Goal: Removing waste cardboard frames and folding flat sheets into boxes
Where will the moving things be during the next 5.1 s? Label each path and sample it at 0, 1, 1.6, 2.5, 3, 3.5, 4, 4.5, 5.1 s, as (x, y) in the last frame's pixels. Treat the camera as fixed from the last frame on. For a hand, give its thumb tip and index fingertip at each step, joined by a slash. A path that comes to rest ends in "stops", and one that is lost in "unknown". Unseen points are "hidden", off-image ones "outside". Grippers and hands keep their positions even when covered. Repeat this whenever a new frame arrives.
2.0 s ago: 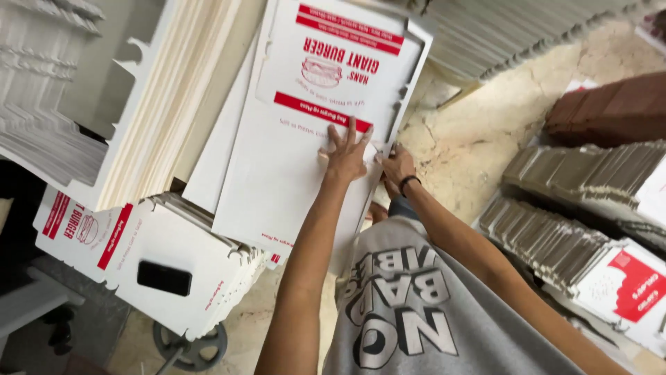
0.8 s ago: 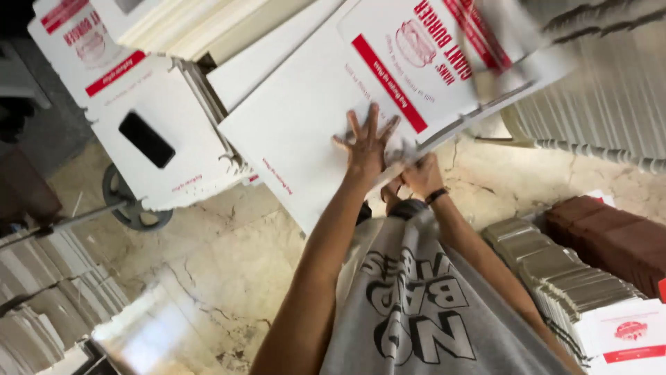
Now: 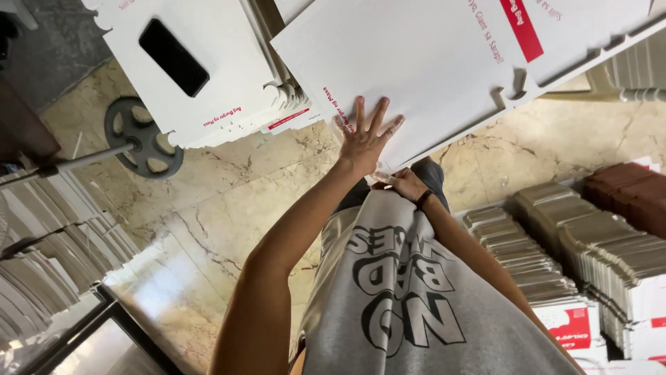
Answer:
printed burger box blanks: (458, 52) (454, 39) (467, 27) (493, 51) (599, 147) (653, 138) (499, 31) (521, 14) outside
white cardboard waste frame: (520, 99) (514, 104) (523, 98) (573, 99) outside outside outside outside outside
left hand: (365, 154)/(398, 118) (354, 126)/(396, 99) (375, 128)/(402, 92) (404, 57)/(387, 24) (446, 124)/(459, 110) (397, 108)/(392, 130) (376, 136)/(373, 128) outside outside
right hand: (371, 177)/(378, 188) (357, 189)/(346, 176) (355, 191)/(352, 198) (471, 189)/(484, 178) outside outside outside outside outside

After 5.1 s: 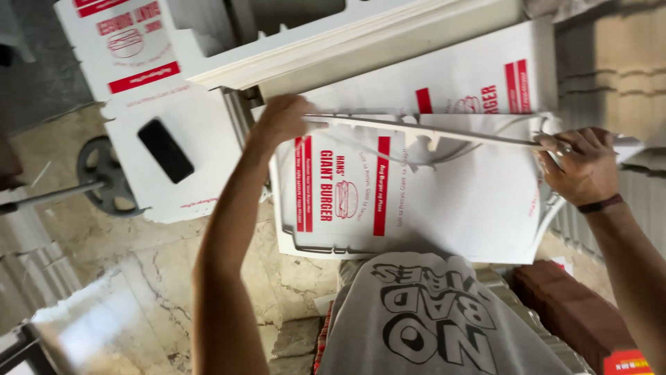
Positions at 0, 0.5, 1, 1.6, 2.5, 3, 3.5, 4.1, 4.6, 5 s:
printed burger box blanks: (411, 187) (411, 190) (409, 187) (412, 184) (404, 171) (410, 173) (408, 172) (413, 171) (411, 174) (415, 179)
white cardboard waste frame: (421, 130) (424, 129) (406, 113) (404, 111) (402, 106) (422, 114) (420, 106) (427, 106) (423, 106) (416, 109)
left hand: (327, 127)/(319, 113) (284, 131)/(308, 106) (303, 117)/(301, 111) (290, 114)/(297, 101) (456, 233)/(466, 198) (510, 226)/(542, 189) (511, 236)/(533, 193) (515, 233)/(538, 192) (511, 236)/(534, 195) (513, 236)/(535, 197)
right hand: (545, 146)/(542, 143) (539, 139)/(532, 111) (515, 119)/(521, 111) (525, 119)/(529, 112) (522, 219)/(520, 217) (538, 221)/(547, 229) (529, 231)/(507, 235) (524, 231)/(510, 252) (519, 231)/(525, 237) (549, 233)/(529, 226)

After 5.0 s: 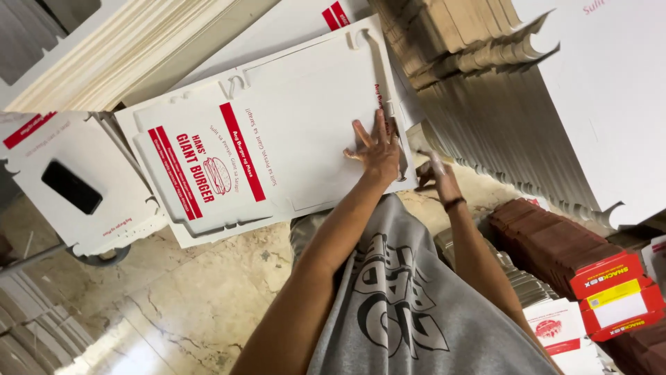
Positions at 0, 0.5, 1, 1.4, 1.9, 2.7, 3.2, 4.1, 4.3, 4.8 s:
printed burger box blanks: (268, 141) (270, 133) (297, 127) (299, 128) (305, 132) (306, 129) (307, 133) (318, 135) (311, 131) (294, 142)
white cardboard waste frame: (234, 73) (232, 64) (306, 211) (295, 210) (298, 212) (278, 204) (272, 216) (285, 216) (279, 213) (272, 212)
left hand: (383, 170)/(392, 126) (373, 169)/(393, 132) (403, 155)/(394, 124) (371, 168)/(386, 125) (284, 203)/(287, 156) (272, 190)/(285, 153) (264, 190)/(286, 165) (188, 146)/(178, 120) (157, 119)/(136, 96) (139, 124)/(116, 105)
right hand: (421, 157)/(410, 157) (395, 165)/(388, 180) (402, 169)/(397, 175) (392, 170)/(394, 168) (332, 213)/(336, 209) (296, 197)/(293, 222) (287, 201)/(288, 224) (297, 212)/(303, 217) (385, 194)/(393, 200) (399, 157)/(408, 145)

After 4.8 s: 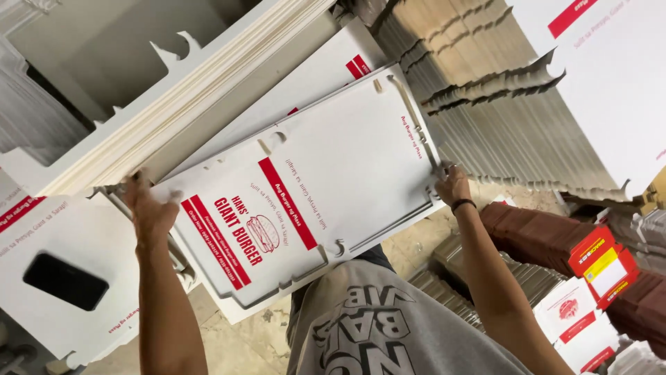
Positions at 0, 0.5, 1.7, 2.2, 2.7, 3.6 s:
printed burger box blanks: (312, 187) (307, 194) (326, 180) stops
white cardboard waste frame: (338, 257) (338, 260) (327, 243) (286, 199) (149, 10) (189, 50)
left hand: (178, 194)/(148, 178) (221, 286)/(219, 287) outside outside outside outside
right hand: (435, 181)/(437, 170) (428, 150)/(432, 144) (503, 7)/(510, 24) outside unknown

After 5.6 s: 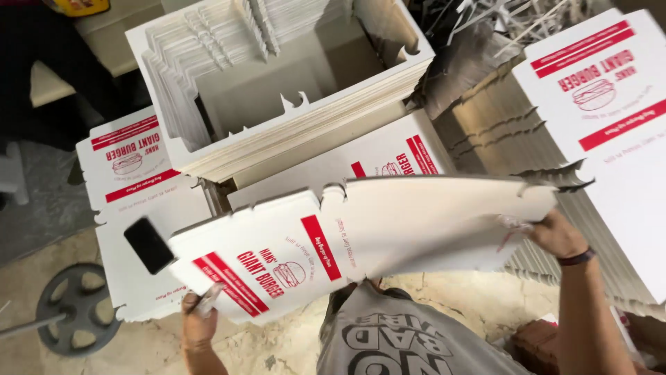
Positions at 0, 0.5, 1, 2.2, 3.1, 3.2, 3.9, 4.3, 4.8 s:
printed burger box blanks: (359, 240) (315, 255) (495, 205) (645, 157) hidden hidden (627, 144) stops
printed burger box sheets with borders: (349, 167) (349, 167) (349, 167) (349, 167) (349, 167) (349, 167) (341, 210) (340, 200) (335, 198)
left hand: (218, 288)/(203, 287) (229, 242)/(228, 237) (405, 83)/(395, 63) (516, 48)/(512, 40) (396, 252)/(403, 241) (383, 247)/(393, 233) (259, 291)/(257, 283) (259, 284)/(255, 276) (275, 275)/(257, 282)
right hand: (506, 226)/(500, 211) (469, 228)/(465, 213) (651, 247)/(637, 275) outside (408, 262)/(406, 254) (397, 268)/(395, 260) (473, 205)/(471, 197) (466, 198)/(467, 193) (454, 193)/(469, 191)

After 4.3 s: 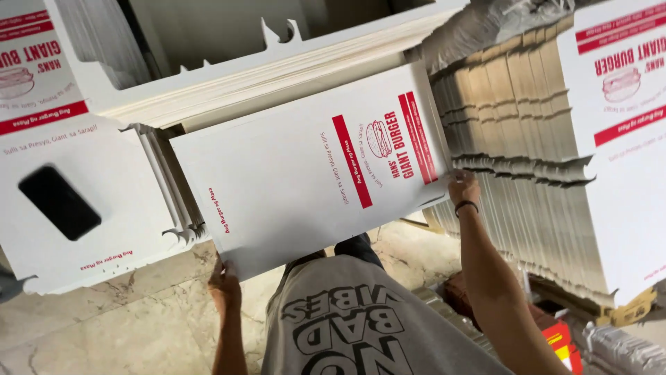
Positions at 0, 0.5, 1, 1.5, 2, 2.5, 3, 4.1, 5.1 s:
printed burger box sheets with borders: (317, 167) (310, 164) (309, 166) (327, 163) (316, 171) (316, 167) (316, 189) (310, 181) (304, 197)
left hand: (226, 264)/(219, 253) (244, 251)/(222, 258) (232, 264)/(218, 257) (235, 272)/(246, 256) (313, 239)/(331, 239) (243, 262)/(241, 251) (247, 294)/(218, 288) (412, 192)/(392, 153) (394, 154)/(404, 119)
right hand: (451, 177)/(452, 171) (442, 172)/(455, 170) (439, 176)/(448, 171) (458, 177)/(462, 173) (428, 211)/(401, 223) (443, 195)/(442, 181) (437, 213)/(432, 208) (440, 211)/(435, 215) (409, 119)/(432, 135)

